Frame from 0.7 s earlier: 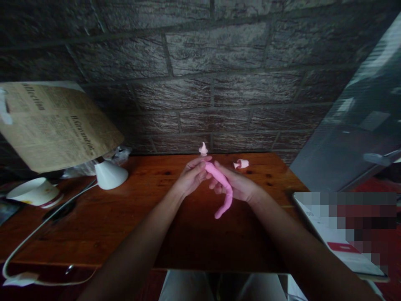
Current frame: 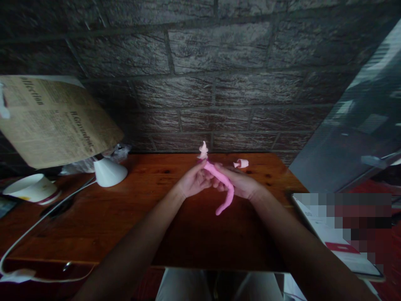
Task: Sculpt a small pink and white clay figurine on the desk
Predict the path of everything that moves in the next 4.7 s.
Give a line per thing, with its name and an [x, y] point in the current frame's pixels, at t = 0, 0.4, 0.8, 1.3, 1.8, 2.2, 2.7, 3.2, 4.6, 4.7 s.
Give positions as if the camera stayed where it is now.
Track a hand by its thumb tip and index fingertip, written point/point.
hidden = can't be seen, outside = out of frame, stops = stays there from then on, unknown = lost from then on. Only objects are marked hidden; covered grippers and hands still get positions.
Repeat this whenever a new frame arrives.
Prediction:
long pink clay strip: [227, 182] [226, 184] [228, 183] [224, 173] [221, 164] [218, 164] [215, 165] [218, 163] stops
left hand: [206, 161]/[215, 170] [208, 164]/[211, 177] [212, 163]/[211, 174] [209, 158]/[208, 171] [210, 185]/[200, 187] [195, 168]/[193, 167] [194, 154]/[199, 152] [204, 165]/[202, 154] [201, 160]/[204, 155] [199, 158]/[203, 155]
right hand: [215, 165]/[209, 177] [213, 166]/[209, 182] [214, 161]/[209, 176] [217, 166]/[213, 167] [219, 166]/[215, 159] [214, 168]/[213, 162] [214, 168]/[212, 162] [216, 166]/[214, 161] stops

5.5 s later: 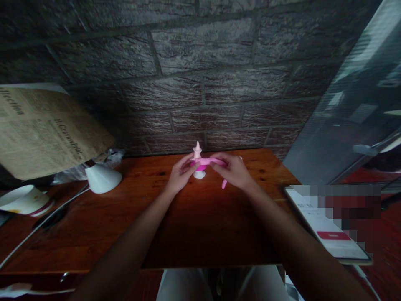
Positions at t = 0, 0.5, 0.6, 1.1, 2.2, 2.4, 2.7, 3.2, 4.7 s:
right hand: [212, 164]/[208, 160] [212, 164]/[208, 160] [212, 164]/[208, 161] [210, 165]/[208, 160] [216, 168]/[216, 163] [216, 167]/[216, 164] [217, 164]/[216, 159] [218, 161]/[216, 157] [211, 159]/[212, 152]

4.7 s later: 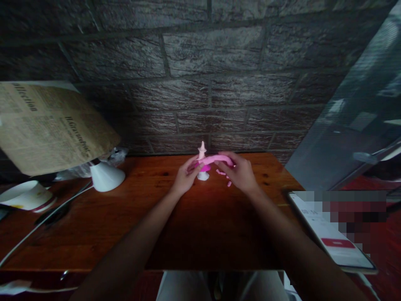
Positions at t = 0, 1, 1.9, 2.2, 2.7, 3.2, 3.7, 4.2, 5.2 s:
long pink clay strip: [218, 158] [218, 157] [222, 156] [224, 151] [222, 156] [224, 156] [227, 153] [229, 153] [229, 156]
right hand: [217, 162]/[217, 155] [205, 171]/[206, 177] [208, 161]/[209, 163] [209, 159]/[209, 160] [206, 165]/[206, 158] [206, 164]/[207, 160] [209, 164]/[209, 161] [208, 164]/[209, 165] [209, 164]/[208, 167]

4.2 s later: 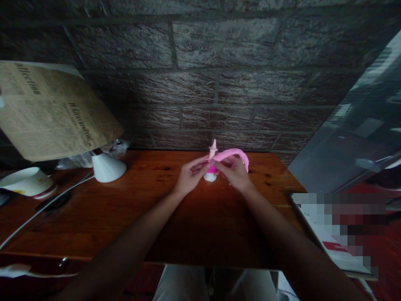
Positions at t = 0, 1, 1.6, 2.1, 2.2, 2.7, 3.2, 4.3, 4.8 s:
long pink clay strip: [233, 151] [233, 155] [233, 154] [220, 150] [220, 151] [219, 150] [220, 151] [219, 152] [212, 153]
pink clay figurine with star-shaped top: [212, 156] [212, 156] [212, 156] [203, 154] [203, 154] [203, 153] [205, 154] [203, 153] [198, 151]
left hand: [210, 168]/[209, 157] [212, 168]/[209, 157] [212, 167]/[209, 158] [202, 160]/[196, 150] [201, 160]/[196, 151] [203, 161]/[198, 151] [204, 162]/[198, 151] [201, 159]/[196, 150] [194, 156]/[190, 148]
right hand: [211, 162]/[211, 162] [212, 161]/[210, 165] [216, 157]/[214, 168] [205, 175]/[203, 169] [206, 177]/[203, 172] [228, 157]/[229, 153] [227, 162]/[230, 153] [223, 168]/[226, 171] [226, 177]/[224, 176]

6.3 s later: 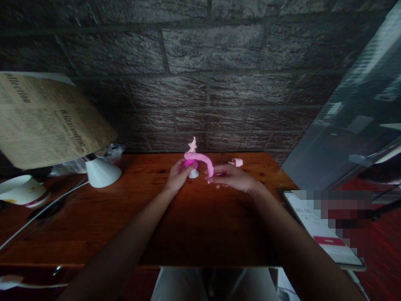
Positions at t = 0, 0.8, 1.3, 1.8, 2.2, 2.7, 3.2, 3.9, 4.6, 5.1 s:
long pink clay strip: [203, 158] [203, 155] [202, 156] [201, 154] [202, 152] [203, 154] [200, 153] [199, 152] [198, 158] [198, 165]
pink clay figurine with star-shaped top: [191, 154] [191, 153] [190, 153] [188, 152] [189, 151] [190, 153] [186, 152] [183, 152] [187, 152] [191, 156]
right hand: [209, 182]/[207, 181] [212, 175]/[211, 173] [211, 176]/[211, 174] [212, 173]/[212, 172] [214, 169]/[212, 168] [212, 173]/[211, 169] [210, 176]/[212, 176] [212, 184]/[212, 183] [214, 174]/[216, 179] [209, 178]/[207, 179]

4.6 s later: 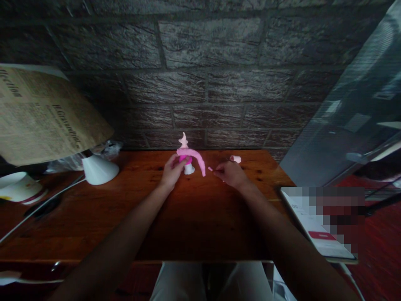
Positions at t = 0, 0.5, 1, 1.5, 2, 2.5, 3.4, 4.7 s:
long pink clay strip: [195, 155] [196, 162] [198, 164] [197, 163] [200, 165] [199, 166] [199, 166] [196, 160]
pink clay figurine with star-shaped top: [184, 149] [189, 153] [192, 154] [190, 154] [193, 155] [192, 157] [192, 157] [187, 151]
left hand: [190, 159]/[187, 156] [192, 162]/[191, 156] [197, 170]/[194, 157] [195, 169]/[192, 156] [195, 170]/[193, 157] [196, 170]/[194, 158] [197, 171]/[195, 158] [194, 167]/[191, 156]
right hand: [212, 171]/[214, 177] [207, 175]/[205, 176] [209, 179]/[206, 181] [211, 181]/[205, 183] [210, 182]/[206, 185] [209, 181]/[206, 183] [210, 182]/[205, 183] [203, 170]/[202, 181]

